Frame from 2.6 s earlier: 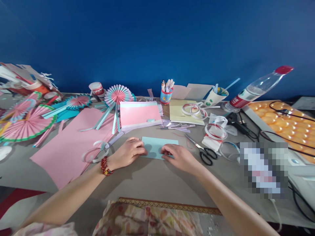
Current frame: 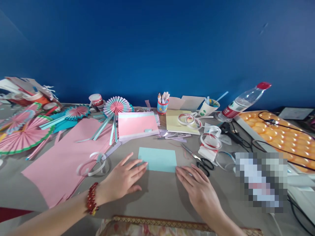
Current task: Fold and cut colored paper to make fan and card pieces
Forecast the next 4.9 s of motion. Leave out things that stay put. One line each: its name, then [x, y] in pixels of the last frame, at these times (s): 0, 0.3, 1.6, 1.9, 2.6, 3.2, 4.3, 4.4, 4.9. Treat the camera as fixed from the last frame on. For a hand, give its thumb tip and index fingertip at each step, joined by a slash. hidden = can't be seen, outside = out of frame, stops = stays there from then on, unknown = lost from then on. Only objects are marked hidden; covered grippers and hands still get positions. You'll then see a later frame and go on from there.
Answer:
light blue paper sheet: [157, 159] [157, 159] [151, 162] [157, 160] [152, 162] [149, 162] stops
left hand: [142, 188]/[148, 171] [132, 185]/[141, 169] [144, 162]/[147, 166] [151, 165]/[151, 164] [142, 167]/[141, 169] [138, 163]/[136, 164] stops
right hand: [186, 180]/[173, 173] [188, 183]/[174, 173] [158, 183]/[152, 174] [162, 172]/[158, 169] [165, 169]/[163, 172] [165, 165]/[164, 167] stops

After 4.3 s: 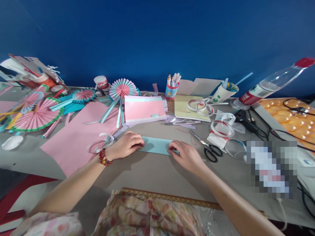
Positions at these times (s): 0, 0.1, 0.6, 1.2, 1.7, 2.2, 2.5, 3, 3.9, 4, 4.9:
left hand: [143, 146]/[143, 148] [143, 146]/[143, 147] [143, 146]/[143, 147] [142, 146]/[145, 148] [142, 146]/[145, 148] [142, 146]/[145, 148] [142, 146]/[145, 149] [142, 146]/[146, 148] [142, 146]/[145, 148] [142, 146]/[145, 148] [141, 146]/[149, 149]
right hand: [171, 150]/[170, 151] [171, 150]/[170, 151] [171, 150]/[170, 151] [171, 150]/[171, 152] [172, 151]/[172, 153] [179, 152]/[176, 154] [180, 152]/[175, 154] [178, 153]/[174, 154] [178, 154]/[173, 153] [178, 154]/[173, 153] [177, 156]/[161, 154]

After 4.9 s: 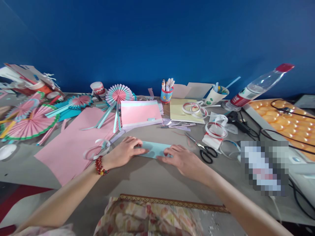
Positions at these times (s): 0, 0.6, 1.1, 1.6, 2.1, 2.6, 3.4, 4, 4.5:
light blue paper sheet: [155, 150] [154, 150] [156, 151] [156, 151] [154, 149] [164, 152] [159, 153] [155, 151] [155, 152]
left hand: [138, 150]/[147, 152] [128, 156]/[145, 157] [124, 159]/[142, 157] [123, 160]/[138, 156] [129, 159]/[138, 159] [155, 155]/[162, 150] [148, 157]/[146, 161] [146, 148]/[146, 150] [145, 149]/[144, 151]
right hand: [174, 159]/[158, 158] [171, 161]/[158, 160] [169, 171]/[163, 161] [183, 171]/[174, 162] [166, 159]/[164, 158] [158, 171]/[155, 161] [170, 162]/[167, 161] [166, 152]/[165, 155] [165, 153]/[165, 155]

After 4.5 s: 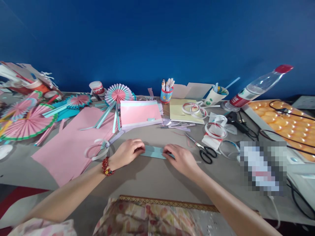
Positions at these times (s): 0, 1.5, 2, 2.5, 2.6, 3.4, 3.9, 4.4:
left hand: [145, 149]/[144, 152] [144, 149]/[143, 154] [145, 150]/[143, 153] [144, 151]/[150, 153] [144, 151]/[151, 153] [144, 151]/[151, 153] [144, 151]/[150, 153] [144, 152]/[154, 151]
right hand: [165, 153]/[165, 155] [168, 154]/[167, 156] [169, 155]/[167, 156] [172, 155]/[170, 157] [175, 155]/[173, 157] [178, 156]/[175, 158] [178, 156]/[175, 157] [173, 162]/[162, 158]

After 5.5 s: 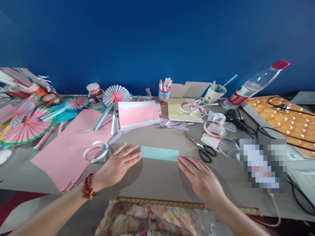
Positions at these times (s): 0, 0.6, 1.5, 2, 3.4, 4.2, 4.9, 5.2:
light blue paper sheet: [159, 154] [159, 154] [158, 141] [159, 155] [159, 165] [157, 152] [156, 155] [154, 154]
left hand: [127, 163]/[143, 158] [127, 162]/[142, 157] [152, 150]/[157, 144] [153, 156]/[158, 152] [157, 166]/[151, 171] [142, 151]/[145, 154] [142, 153]/[144, 155] [144, 150]/[146, 151]
right hand: [191, 172]/[176, 162] [181, 160]/[174, 156] [167, 163]/[165, 156] [166, 158]/[163, 158] [163, 165]/[165, 170] [172, 155]/[169, 156] [171, 157]/[169, 159] [163, 154]/[164, 155]

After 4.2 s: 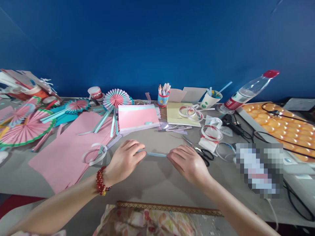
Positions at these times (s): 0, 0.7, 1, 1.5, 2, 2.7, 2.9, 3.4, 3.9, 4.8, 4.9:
light blue paper sheet: [157, 155] [155, 158] [153, 157] [149, 156] stops
left hand: [142, 154]/[145, 157] [142, 156]/[143, 158] [144, 153]/[145, 154] [140, 149]/[140, 152] stops
right hand: [170, 158]/[168, 159] [170, 160]/[167, 162] [162, 157]/[163, 158] [161, 154]/[160, 155] stops

